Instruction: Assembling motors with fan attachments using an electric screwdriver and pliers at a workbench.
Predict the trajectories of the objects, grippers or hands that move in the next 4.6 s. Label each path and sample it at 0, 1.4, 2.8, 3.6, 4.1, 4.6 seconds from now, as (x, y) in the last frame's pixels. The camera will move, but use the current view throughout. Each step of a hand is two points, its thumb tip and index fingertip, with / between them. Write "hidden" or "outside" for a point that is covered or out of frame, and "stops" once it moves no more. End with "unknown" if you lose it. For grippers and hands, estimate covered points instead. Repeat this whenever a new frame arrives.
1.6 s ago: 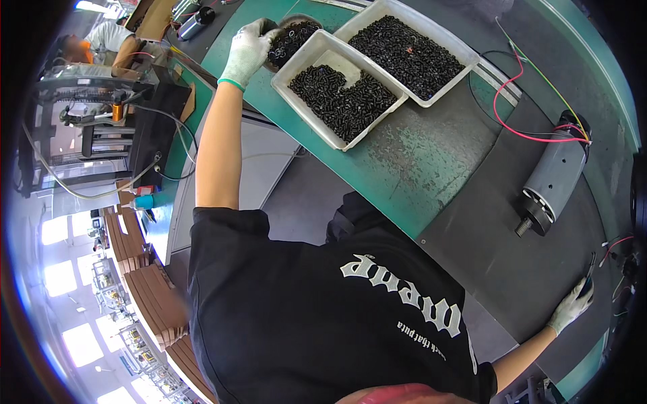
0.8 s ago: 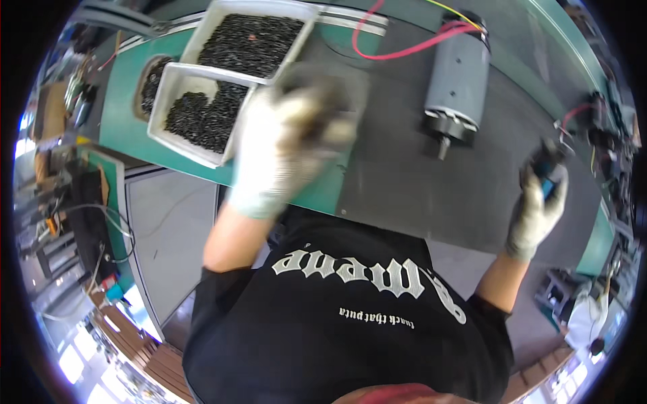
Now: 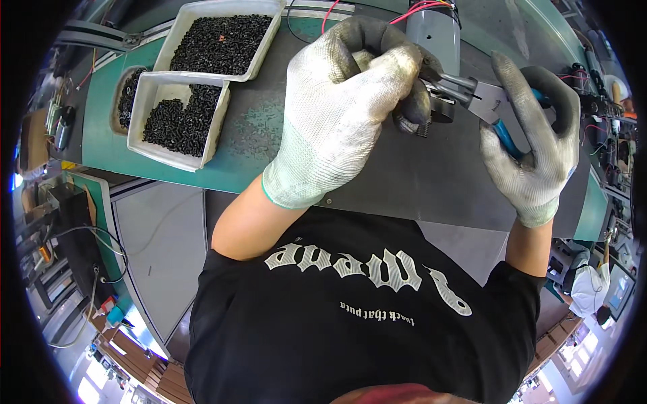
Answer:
grey motor with fan and red, yellow and black wires: (436, 48) (436, 48) (506, 118) (483, 160) outside outside
blue-handled pliers: (492, 107) (517, 45) (557, 126) (517, 140) stops
left hand: (413, 54)/(412, 58) outside (502, 190)/(544, 93) (508, 203)/(564, 110) (412, 245)/(420, 230) (113, 144)/(103, 148)
right hand: (491, 122)/(502, 63) (498, 59)/(499, 41) (566, 147)/(559, 87) (451, 170)/(488, 139) (496, 3)/outside (138, 9)/(135, 18)

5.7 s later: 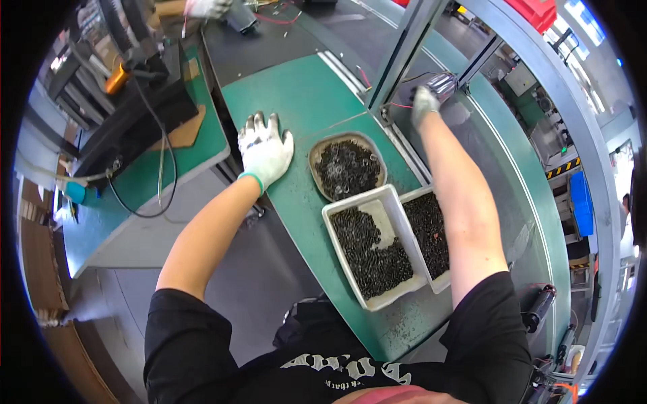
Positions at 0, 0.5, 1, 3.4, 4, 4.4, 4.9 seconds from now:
grey motor with fan and red, green and black wires: (440, 87) (492, 190) (487, 314) (483, 330) (483, 330) (477, 333) (475, 330)
grey and black electric screwdriver: (544, 352) (544, 352) (544, 352) (505, 373) (500, 362) (491, 362) (488, 359)
left hand: (286, 133)/(270, 115) (261, 131)/(245, 116) (410, 203)/(406, 180) (469, 360)/(469, 352) (444, 360)/(436, 362) (443, 335)/(447, 342) (448, 343)/(445, 350)
right hand: (421, 80)/(421, 81) (515, 213)/(510, 225) (457, 342)/(450, 349) (532, 379)/(541, 367) (521, 373)/(527, 355) (515, 370)/(521, 355) (508, 370)/(515, 355)

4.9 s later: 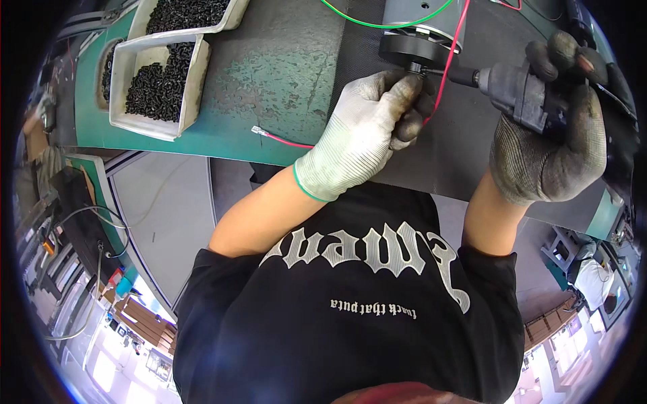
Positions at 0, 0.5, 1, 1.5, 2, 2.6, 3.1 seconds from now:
grey motor with fan and red, green and black wires: (423, 20) (403, 8) outside stops
grey and black electric screwdriver: (521, 93) (507, 75) (576, 138) (567, 135) (587, 165) (571, 163) (559, 135)
left hand: (412, 81)/(426, 98) (416, 80)/(416, 98) (175, 56)/(163, 51) (161, 61)/(152, 59) (294, 69)/(328, 48) (415, 94)/(426, 107) (435, 90)/(440, 121)
right hand: (595, 135)/(590, 75) (578, 82)/(552, 27) (601, 146)/(605, 126) (594, 139)/(598, 121) unknown

